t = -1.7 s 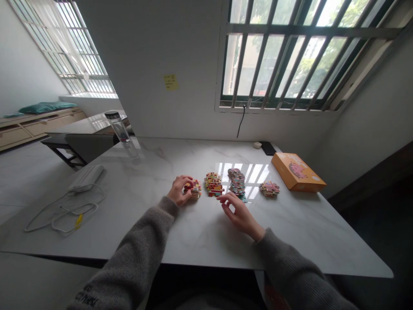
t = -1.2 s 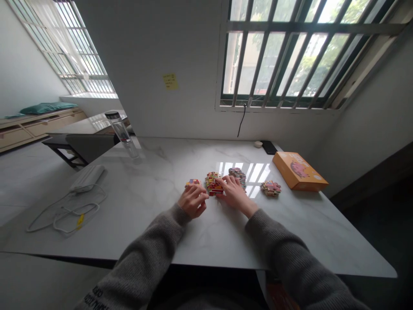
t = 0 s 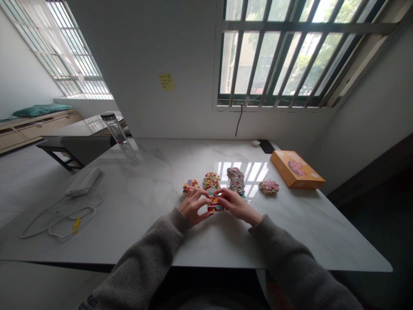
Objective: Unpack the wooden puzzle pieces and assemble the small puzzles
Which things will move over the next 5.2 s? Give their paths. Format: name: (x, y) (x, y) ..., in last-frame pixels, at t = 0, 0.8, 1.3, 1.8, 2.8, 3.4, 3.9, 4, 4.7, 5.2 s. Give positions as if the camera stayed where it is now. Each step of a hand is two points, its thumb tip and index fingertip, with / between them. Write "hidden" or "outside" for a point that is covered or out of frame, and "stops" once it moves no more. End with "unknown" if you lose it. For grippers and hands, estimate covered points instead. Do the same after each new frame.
small stack of red puzzle pieces: (215, 204) (217, 213) (219, 213) (219, 213) (219, 213) (219, 213) (219, 213) (219, 213) (219, 213) hidden
red and teal puzzle piece: (215, 201) (216, 206) (215, 208) (235, 193) (268, 184) (272, 185) (272, 185) hidden hidden hidden
red and lime puzzle piece: hidden hidden hidden (218, 210) (218, 210) (220, 205) (243, 189) (259, 184) (268, 184) (270, 184)
left hand: (212, 210)/(211, 203) (211, 215)/(209, 208) (212, 214)/(207, 207) (212, 217)/(211, 205) (213, 220)/(214, 208) (213, 213)/(212, 209) (214, 219)/(215, 210) (214, 220)/(215, 211) (215, 219)/(215, 211) (216, 215)/(215, 211)
right hand: (217, 199)/(214, 196) (223, 204)/(217, 201) (217, 214)/(211, 207) (238, 197)/(234, 190) (269, 186)/(266, 184) (226, 214)/(220, 204) (250, 196)/(245, 189) (262, 190)/(259, 184) (273, 188)/(269, 185) (229, 215)/(224, 201)

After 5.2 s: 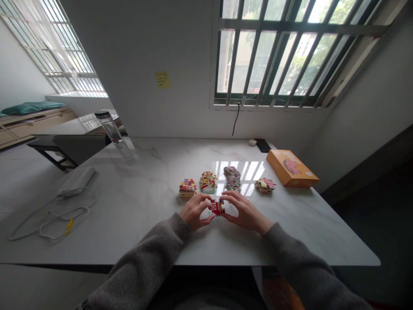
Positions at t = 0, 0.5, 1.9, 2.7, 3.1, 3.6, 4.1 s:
red puzzle piece with white lettering: (217, 207) (214, 209) (188, 184) (188, 184) (188, 184) hidden hidden
orange and mint puzzle piece: hidden hidden (215, 208) (217, 209) (210, 203) (189, 181) (189, 182)
left hand: (212, 214)/(211, 210) (208, 217)/(211, 210) (185, 189)/(189, 186) (213, 218)/(217, 211) (204, 212)/(212, 206) (184, 188)/(189, 185) (184, 190)/(189, 187)
right hand: (225, 213)/(220, 200) (217, 217)/(215, 205) (222, 210)/(216, 203) (220, 217)/(215, 207) (223, 210)/(219, 200) (227, 206)/(219, 199) (222, 202)/(214, 200)

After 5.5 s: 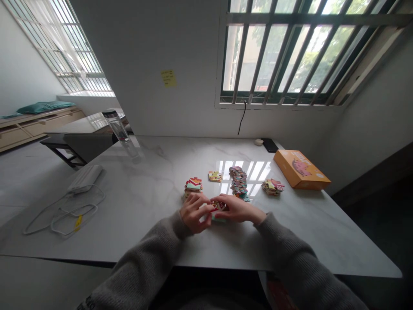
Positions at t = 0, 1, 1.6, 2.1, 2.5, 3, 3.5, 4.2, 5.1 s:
mint and pink puzzle piece: hidden (217, 210) (217, 209) (194, 183) (195, 183) (194, 182) (194, 182) hidden hidden
mint and lime puzzle piece: hidden hidden hidden (213, 208) (213, 208) (215, 207) (214, 207) (194, 182) (193, 182)
left hand: (208, 213)/(213, 210) (210, 214)/(212, 211) (209, 214)/(212, 211) (187, 185)/(191, 183) (188, 186)/(191, 185) (189, 193)/(193, 183) (205, 213)/(213, 205) (187, 188)/(191, 184) (209, 214)/(214, 206)
right hand: (215, 217)/(210, 204) (217, 218)/(215, 207) (217, 217)/(213, 203) (222, 207)/(215, 195) (219, 211)/(214, 206) (218, 215)/(212, 206) (217, 212)/(213, 201) (221, 205)/(215, 196) (220, 214)/(216, 202)

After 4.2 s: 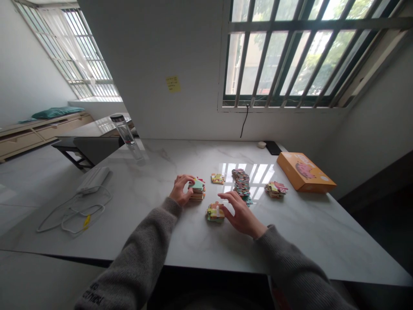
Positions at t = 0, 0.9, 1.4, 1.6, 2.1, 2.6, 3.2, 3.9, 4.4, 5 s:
yellow and orange puzzle piece: (216, 210) (217, 209) (204, 189) (197, 181) stops
lime green puzzle piece: hidden hidden (215, 209) (215, 209) (215, 209) (214, 206) (219, 205) (274, 186) stops
left hand: (191, 189)/(194, 185) (211, 215)/(217, 207) (199, 195)/(201, 192) (191, 184)/(191, 183) (191, 187)/(191, 185) (210, 211)/(213, 205) (216, 213)/(217, 202) (211, 207)/(216, 200) (213, 215)/(217, 207) (210, 215)/(217, 209)
right hand: (223, 206)/(218, 197) (222, 215)/(218, 203) (223, 211)/(220, 194) (224, 208)/(220, 194) (223, 211)/(218, 205) (222, 213)/(219, 206) (224, 211)/(219, 206) (279, 189)/(276, 186) (274, 187)/(269, 185) (222, 216)/(217, 210)

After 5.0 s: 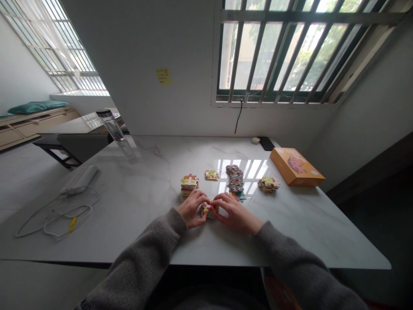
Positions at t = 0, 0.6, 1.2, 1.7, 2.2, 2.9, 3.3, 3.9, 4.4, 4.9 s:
pink and yellow puzzle piece: (210, 208) (211, 208) (254, 182) (268, 181) (269, 182) (269, 182) hidden hidden hidden hidden
green and yellow puzzle piece: hidden hidden (210, 207) (210, 207) (212, 202) (224, 195) (267, 179) stops
mint green puzzle piece: hidden hidden hidden hidden hidden (210, 209) (210, 209) (211, 209) (208, 208) (191, 183)
left hand: (204, 212)/(210, 206) (205, 214)/(209, 208) (206, 212)/(211, 205) (205, 214)/(208, 208) (204, 209)/(207, 203) (207, 211)/(210, 204) (205, 215)/(209, 211) (204, 214)/(208, 209) (202, 211)/(206, 206) (188, 193)/(191, 187)
right hand: (215, 213)/(210, 207) (216, 214)/(212, 210) (257, 188)/(254, 184) (275, 186)/(273, 183) (231, 204)/(225, 196) (230, 200)/(226, 193) (271, 183)/(269, 177) (266, 183)/(263, 180) (213, 213)/(209, 206) (221, 203)/(218, 190)

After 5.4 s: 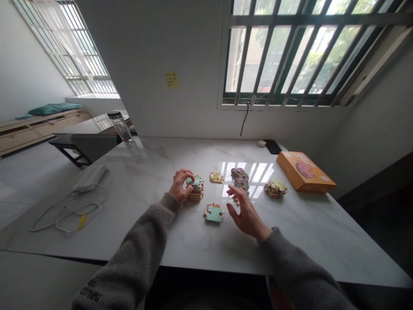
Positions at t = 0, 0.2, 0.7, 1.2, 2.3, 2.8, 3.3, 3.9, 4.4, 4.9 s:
mint green puzzle piece: (214, 213) (214, 213) (213, 213) (214, 213) (194, 180) stops
lime and pink puzzle piece: hidden hidden hidden hidden (214, 214) (214, 214) (216, 213) (218, 208) (219, 208) (272, 183)
left hand: (189, 187)/(193, 183) (191, 188)/(194, 184) (203, 205)/(207, 203) (209, 219)/(216, 211) (188, 185)/(190, 181) (189, 186)/(192, 183) (210, 217)/(215, 213) (210, 214)/(216, 207) (213, 215)/(217, 209) (211, 211)/(217, 202)
right hand: (230, 204)/(229, 187) (229, 205)/(228, 187) (222, 219)/(217, 215) (221, 219)/(220, 214) (224, 215)/(218, 201) (223, 217)/(219, 215) (219, 222)/(220, 216) (223, 215)/(222, 207) (223, 215)/(217, 209) (272, 187)/(267, 181)

